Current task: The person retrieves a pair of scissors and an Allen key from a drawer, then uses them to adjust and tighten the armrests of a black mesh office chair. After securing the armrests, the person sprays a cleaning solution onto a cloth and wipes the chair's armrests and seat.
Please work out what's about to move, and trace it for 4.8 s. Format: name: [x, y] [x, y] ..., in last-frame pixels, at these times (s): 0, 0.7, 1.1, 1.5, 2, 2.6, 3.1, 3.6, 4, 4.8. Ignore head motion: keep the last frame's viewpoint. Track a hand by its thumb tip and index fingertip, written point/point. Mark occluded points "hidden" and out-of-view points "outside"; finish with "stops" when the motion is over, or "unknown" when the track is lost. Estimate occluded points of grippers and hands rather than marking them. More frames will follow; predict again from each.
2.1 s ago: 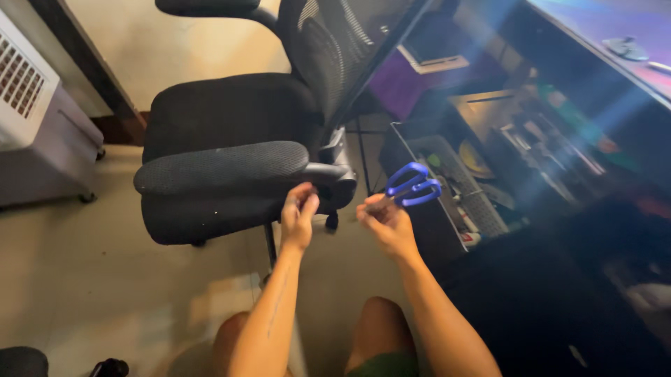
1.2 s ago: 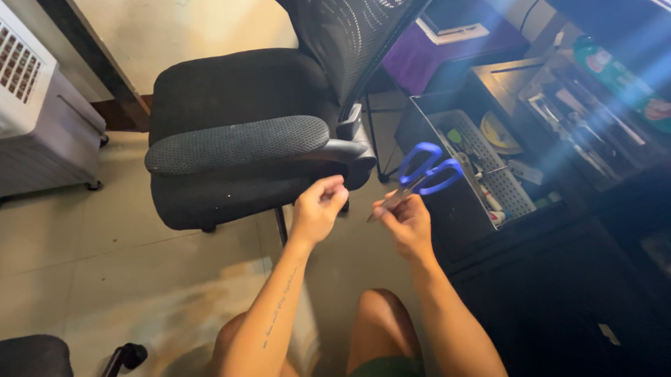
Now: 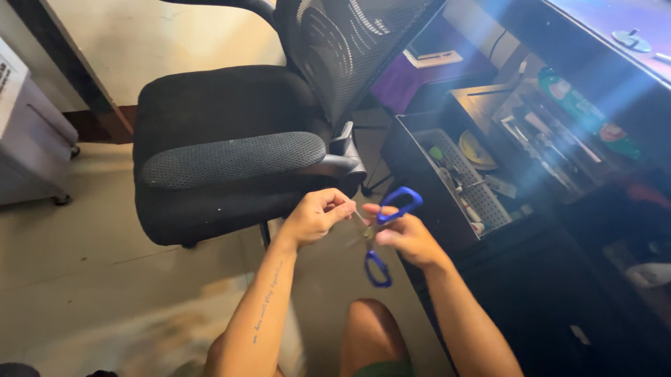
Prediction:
blue-handled scissors: [377, 232] [369, 176] [375, 205] [365, 197] [364, 193] [346, 174] [346, 171] [342, 173] [351, 171] [363, 188]
left hand: [351, 206]/[351, 208] [337, 177]/[339, 168] [337, 181]/[338, 160] [338, 181]/[340, 160] [334, 180]/[339, 163] [321, 173]/[340, 170] [323, 176]/[343, 173] [317, 177]/[337, 173] [316, 186]/[323, 170] [323, 184]/[326, 176]
right hand: [380, 233]/[370, 209] [369, 193]/[375, 178] [379, 208]/[368, 185] [374, 206]/[359, 182] [364, 201]/[354, 179] [354, 182]/[353, 175] [354, 175]/[355, 169] [350, 178]/[346, 171] [362, 179]/[358, 166] [363, 203]/[364, 189]

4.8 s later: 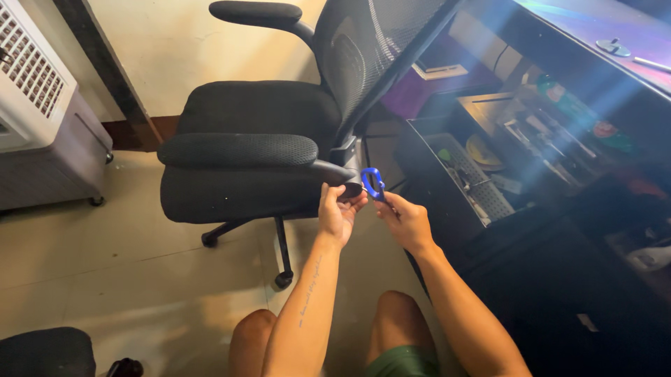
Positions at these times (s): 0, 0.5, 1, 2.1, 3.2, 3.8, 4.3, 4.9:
blue-handled scissors: [379, 192] [371, 187] [370, 186] [371, 198] [349, 181] [336, 182] [326, 182] [333, 178]
left hand: [341, 188]/[343, 181] [347, 184]/[344, 179] [340, 187]/[345, 180] [334, 191]/[347, 176] [330, 189]/[351, 186] [323, 189]/[341, 184] [312, 187]/[330, 185] [308, 188]/[328, 183]
right hand: [379, 205]/[379, 193] [378, 198]/[380, 185] [376, 195]/[376, 185] [381, 206]/[369, 189] [349, 193]/[372, 178] [335, 195]/[360, 183] [326, 191]/[352, 187] [331, 190]/[354, 183]

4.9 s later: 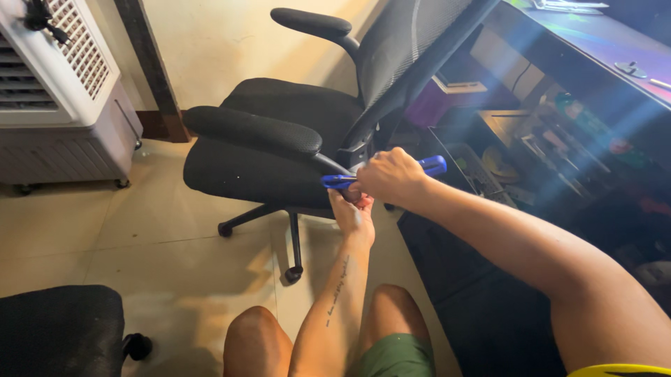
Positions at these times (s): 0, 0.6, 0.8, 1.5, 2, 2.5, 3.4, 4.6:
blue-handled scissors: [359, 178] [359, 180] [354, 180] [361, 185] [385, 181] [385, 213] [365, 199] [374, 188]
black mesh office chair: [308, 117] [309, 119] [308, 118] [316, 118] [331, 115] [334, 118] stops
left hand: [330, 187]/[350, 184] [330, 188]/[345, 185] [326, 185]/[342, 186] [331, 187]/[341, 182] [345, 194]/[331, 179] [351, 203]/[338, 188] [352, 204]/[336, 190] [343, 195]/[334, 195]
right hand: [356, 189]/[378, 185] [354, 189]/[378, 186] [349, 189]/[375, 190] [357, 195]/[378, 193] [383, 188]/[389, 200] [380, 206]/[377, 227] [362, 210]/[372, 210] [373, 194]/[377, 201]

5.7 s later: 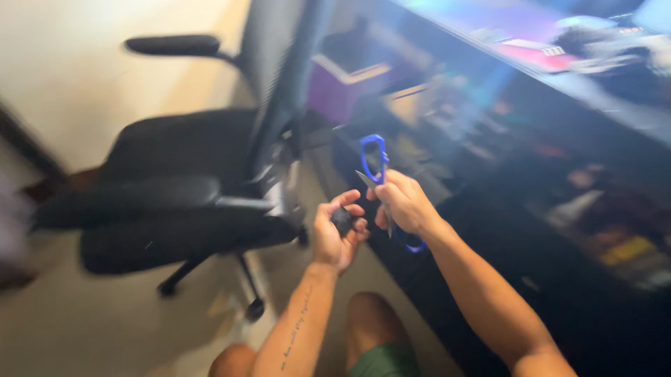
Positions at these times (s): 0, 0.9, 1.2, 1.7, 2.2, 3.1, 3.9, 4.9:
blue-handled scissors: [382, 188] [635, 55] [659, 58] hidden hidden hidden hidden hidden
black mesh office chair: [215, 162] [215, 162] [215, 162] [215, 162] [215, 162] [215, 162] [238, 161] [222, 163]
round black plastic cap: [342, 220] [563, 46] hidden hidden hidden hidden hidden hidden
silver Allen key: [515, 40] [515, 40] [515, 40] [536, 14] outside [344, 174] [326, 237] [309, 210]
left hand: [333, 202]/[354, 195] [568, 51]/[569, 38] [541, 45]/[540, 38] [545, 36]/[544, 25] outside [342, 190]/[348, 182] [306, 209]/[287, 191] [305, 195]/[291, 187]
right hand: [380, 182]/[374, 193] [638, 53]/[647, 35] [644, 25]/[654, 21] [637, 23]/[642, 19] [640, 18]/[643, 19] [349, 186]/[345, 173] [327, 239]/[324, 235] [305, 216]/[306, 210]

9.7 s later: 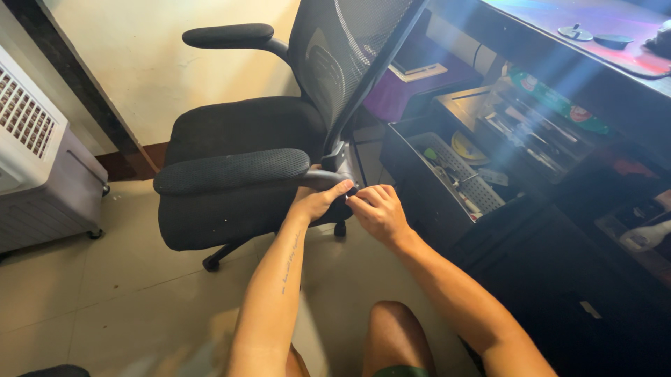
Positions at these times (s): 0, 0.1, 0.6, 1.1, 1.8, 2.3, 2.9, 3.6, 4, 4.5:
silver Allen key: [348, 197] [347, 197] hidden hidden hidden [354, 196] [355, 204] [344, 199] [356, 211] [603, 63]
left hand: [350, 183]/[335, 172] [351, 184]/[336, 174] [350, 185]/[336, 174] [349, 184]/[335, 174] [349, 185]/[332, 171] [349, 184]/[334, 176] [350, 183]/[334, 177] [347, 180]/[335, 174] [349, 180]/[340, 200] [502, 144]/[490, 144]
right hand: [353, 206]/[349, 201] [354, 207]/[348, 201] [357, 206]/[348, 201] [354, 205]/[346, 198] [350, 201]/[349, 194] [348, 199]/[363, 187] [345, 203]/[356, 203] [345, 201]/[349, 211] [356, 213]/[377, 215] [612, 80]/[615, 87]

